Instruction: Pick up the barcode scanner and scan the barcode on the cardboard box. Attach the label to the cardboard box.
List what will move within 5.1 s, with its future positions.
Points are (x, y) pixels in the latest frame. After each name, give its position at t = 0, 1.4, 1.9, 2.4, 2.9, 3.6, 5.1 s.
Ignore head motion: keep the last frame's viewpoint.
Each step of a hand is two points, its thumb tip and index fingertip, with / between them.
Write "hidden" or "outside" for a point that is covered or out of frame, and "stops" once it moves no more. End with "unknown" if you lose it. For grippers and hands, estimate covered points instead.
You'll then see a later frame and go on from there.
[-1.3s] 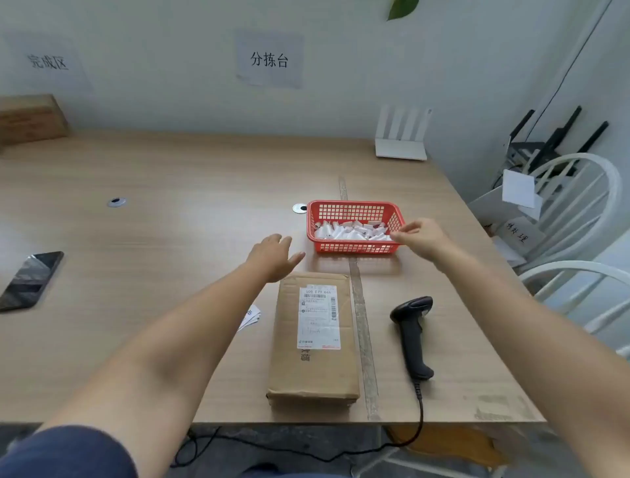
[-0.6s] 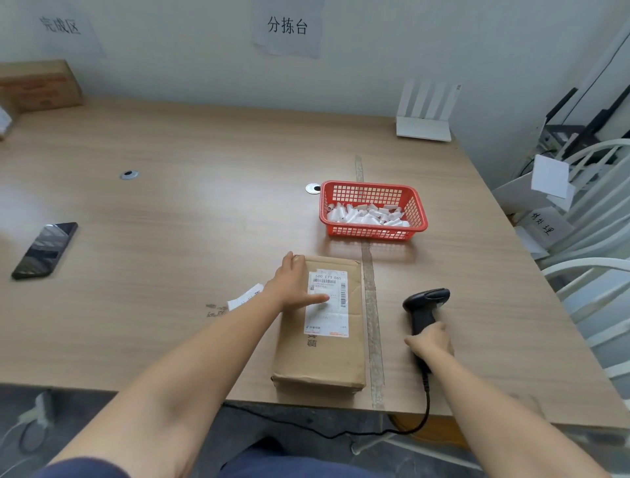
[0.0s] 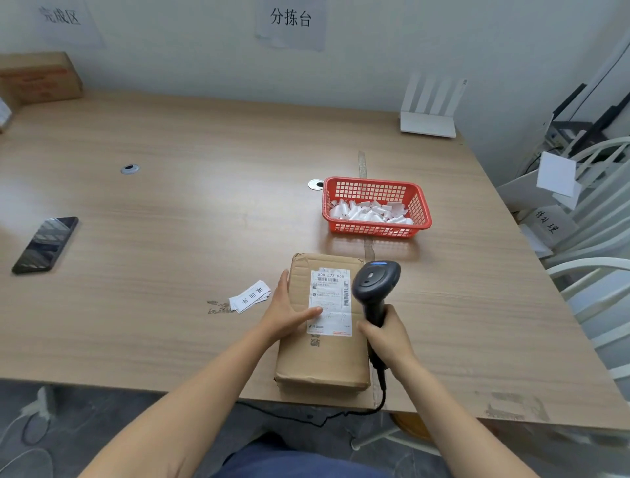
black barcode scanner: (375, 304) (404, 277) (400, 278) (409, 274) (415, 289) (441, 318) (430, 322)
cardboard box with shipping label: (324, 320) (345, 289) (346, 278) (349, 273) (352, 290) (359, 288) (344, 281)
left hand: (321, 310)/(288, 269) (321, 289)/(307, 254) (325, 282)/(311, 247) (327, 277)/(313, 245) (328, 283)/(314, 265) (326, 279)/(319, 262) (245, 305)/(248, 294)
right hand: (358, 320)/(368, 312) (387, 291)/(387, 278) (377, 283)/(375, 285) (386, 275)/(381, 280) (392, 289)/(394, 287) (424, 316)/(455, 320) (260, 292)/(263, 288)

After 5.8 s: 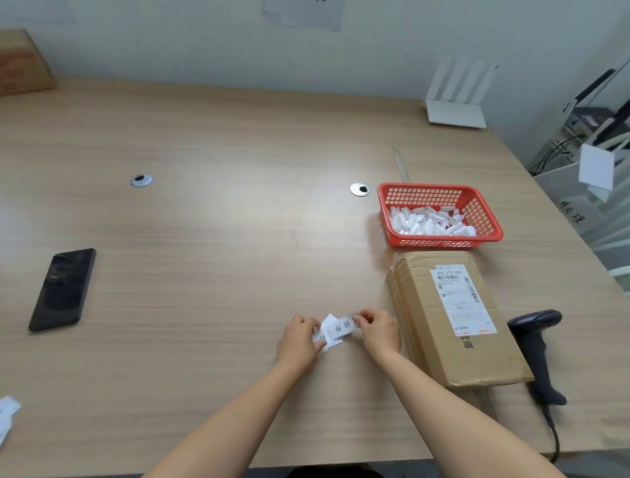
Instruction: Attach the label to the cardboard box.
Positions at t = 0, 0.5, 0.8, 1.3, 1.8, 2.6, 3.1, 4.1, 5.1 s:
white label with Chinese characters: (342, 326) (376, 264) (398, 252) (432, 243) (431, 246) (433, 252) (435, 256) (543, 223) (496, 220)
left hand: (323, 336)/(318, 323) (353, 268)/(358, 270) (374, 258)/(378, 259) (405, 250)/(417, 255) (409, 250)/(422, 259) (416, 250)/(429, 258) (417, 257)/(432, 266) (429, 220)/(436, 224) (424, 210)/(423, 221)
right hand: (357, 317)/(353, 319) (394, 253)/(388, 256) (415, 240)/(411, 244) (445, 230)/(440, 230) (418, 259)/(421, 254) (423, 257)/(421, 251) (423, 257)/(428, 263) (554, 230)/(553, 228) (493, 222)/(495, 223)

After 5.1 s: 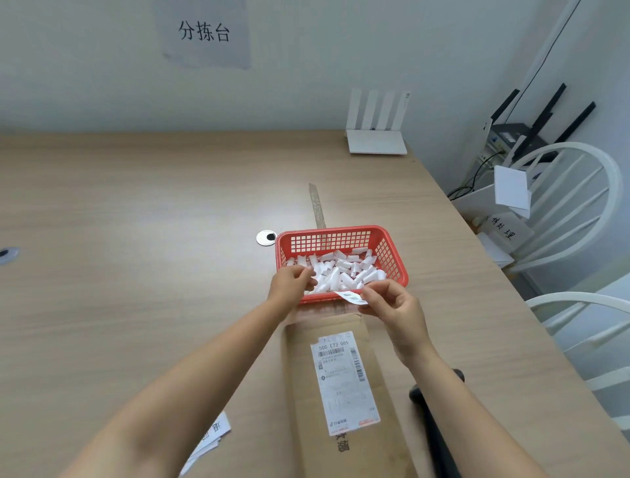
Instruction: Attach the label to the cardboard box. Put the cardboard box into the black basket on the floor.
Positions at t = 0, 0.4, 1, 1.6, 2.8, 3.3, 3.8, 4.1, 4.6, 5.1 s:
cardboard box with shipping label: (346, 399) (346, 399) (346, 399) (346, 399) (344, 399) outside outside outside outside outside
white label with Chinese characters: (351, 297) (337, 322) (331, 319) (326, 322) (343, 329) (618, 427) outside outside outside outside
left hand: (310, 269)/(313, 280) (329, 309)/(329, 303) (315, 314)/(312, 306) (318, 320)/(300, 305) (326, 461)/(302, 353) outside/(515, 415) outside outside outside outside
right hand: (361, 292)/(361, 294) (353, 321)/(347, 313) (344, 313)/(348, 318) (340, 317)/(359, 313) (341, 451)/(368, 370) outside outside outside outside outside

